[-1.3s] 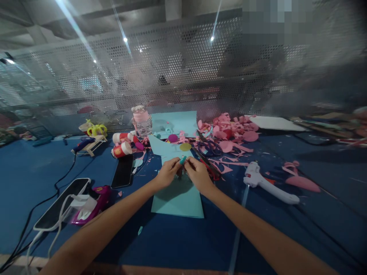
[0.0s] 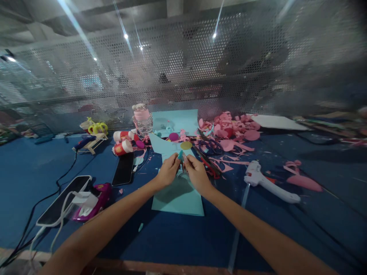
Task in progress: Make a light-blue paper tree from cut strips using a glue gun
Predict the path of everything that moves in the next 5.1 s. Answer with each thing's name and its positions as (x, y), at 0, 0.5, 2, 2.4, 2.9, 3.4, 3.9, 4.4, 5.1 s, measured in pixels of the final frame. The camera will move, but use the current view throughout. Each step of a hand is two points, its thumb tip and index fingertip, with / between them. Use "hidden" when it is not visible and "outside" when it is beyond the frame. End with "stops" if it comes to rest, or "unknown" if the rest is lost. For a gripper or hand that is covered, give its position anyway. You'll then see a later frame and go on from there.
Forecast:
light-blue paper strip: (181, 170) (182, 170) (181, 169) (181, 171) (180, 171) (179, 171) (179, 171) (179, 172) (164, 182)

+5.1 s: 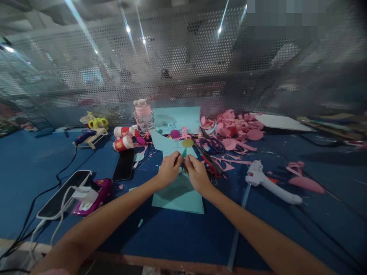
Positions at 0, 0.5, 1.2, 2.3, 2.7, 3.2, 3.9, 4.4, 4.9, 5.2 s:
light-blue paper strip: (165, 180) (158, 182) (154, 181) (156, 178) (155, 180) (155, 179) (155, 180) (156, 179) stops
left hand: (182, 156)/(178, 164) (181, 154)/(180, 164) (179, 155)/(179, 164) (181, 155)/(179, 164) (174, 151)/(179, 159) (182, 156)/(178, 165) stops

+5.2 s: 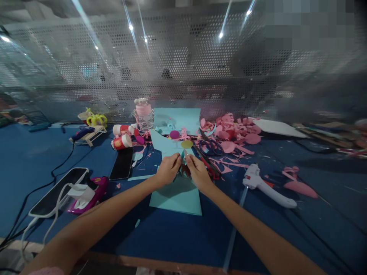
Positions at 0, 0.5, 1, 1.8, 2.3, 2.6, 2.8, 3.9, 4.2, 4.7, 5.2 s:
light-blue paper strip: (154, 176) (155, 179) (155, 180) (163, 171) (177, 179) (174, 177) (176, 179) (181, 181) stops
right hand: (185, 157)/(186, 166) (191, 155)/(188, 167) (185, 158)/(188, 168) (188, 155)/(191, 166) (185, 160)/(191, 167) (187, 162)/(188, 168) (182, 174)/(183, 167) (181, 162)/(184, 166) (180, 163)/(183, 168) (182, 159)/(186, 168) (182, 159)/(186, 167)

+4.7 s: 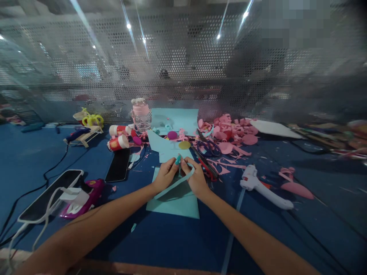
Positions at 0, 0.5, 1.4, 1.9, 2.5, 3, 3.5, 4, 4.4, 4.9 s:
light-blue paper strip: (179, 182) (177, 181) (185, 179) (179, 183) (175, 181) (174, 183) (210, 179) (195, 160) (203, 161) (208, 168)
left hand: (179, 162)/(176, 171) (179, 162)/(179, 168) (180, 172)/(176, 172) (177, 162)/(179, 169) (177, 162)/(174, 170) (176, 162)/(175, 169) (180, 166)/(173, 164) (181, 166)/(178, 171) (177, 163)/(176, 169) (177, 162)/(175, 170)
right hand: (179, 161)/(183, 170) (180, 160)/(183, 169) (177, 170)/(182, 173) (175, 163)/(179, 169) (180, 159)/(184, 170) (178, 161)/(182, 169) (176, 170)/(180, 171) (178, 163)/(183, 169) (180, 160)/(184, 170) (179, 160)/(183, 171)

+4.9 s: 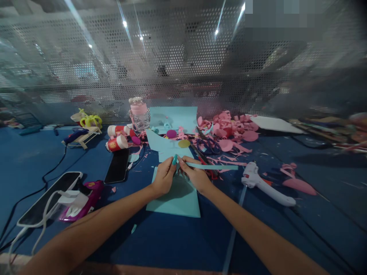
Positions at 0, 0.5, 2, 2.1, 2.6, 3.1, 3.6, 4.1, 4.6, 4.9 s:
light-blue paper strip: (208, 167) (193, 155) (204, 163) (204, 163) (201, 164) (182, 166) (196, 159) (202, 158) stops
left hand: (176, 161)/(175, 169) (180, 165)/(176, 169) (175, 161)/(176, 167) (176, 161)/(176, 168) (176, 164)/(174, 172) (182, 172)/(174, 167) (179, 162)/(179, 169) (177, 162)/(178, 167) (181, 169)/(179, 170) (179, 168)/(177, 170)
right hand: (179, 159)/(183, 170) (177, 169)/(183, 172) (179, 159)/(181, 167) (179, 159)/(182, 168) (179, 160)/(179, 169) (176, 173)/(180, 174) (179, 160)/(185, 166) stops

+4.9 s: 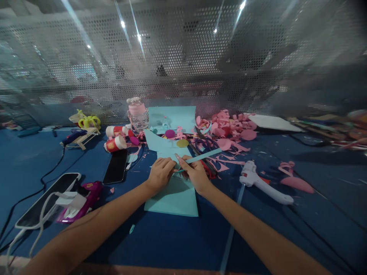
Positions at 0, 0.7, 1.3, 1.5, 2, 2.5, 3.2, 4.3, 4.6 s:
light-blue paper strip: (201, 157) (195, 157) (197, 155) (197, 155) (192, 156) (179, 165) (190, 147) (182, 149) (181, 147)
left hand: (177, 168)/(175, 170) (175, 167)/(176, 172) (175, 168)/(174, 174) (175, 168)/(174, 174) (178, 172)/(177, 173) (180, 176)/(173, 173) (175, 162)/(174, 171) (178, 164)/(174, 172) (175, 162)/(174, 170)

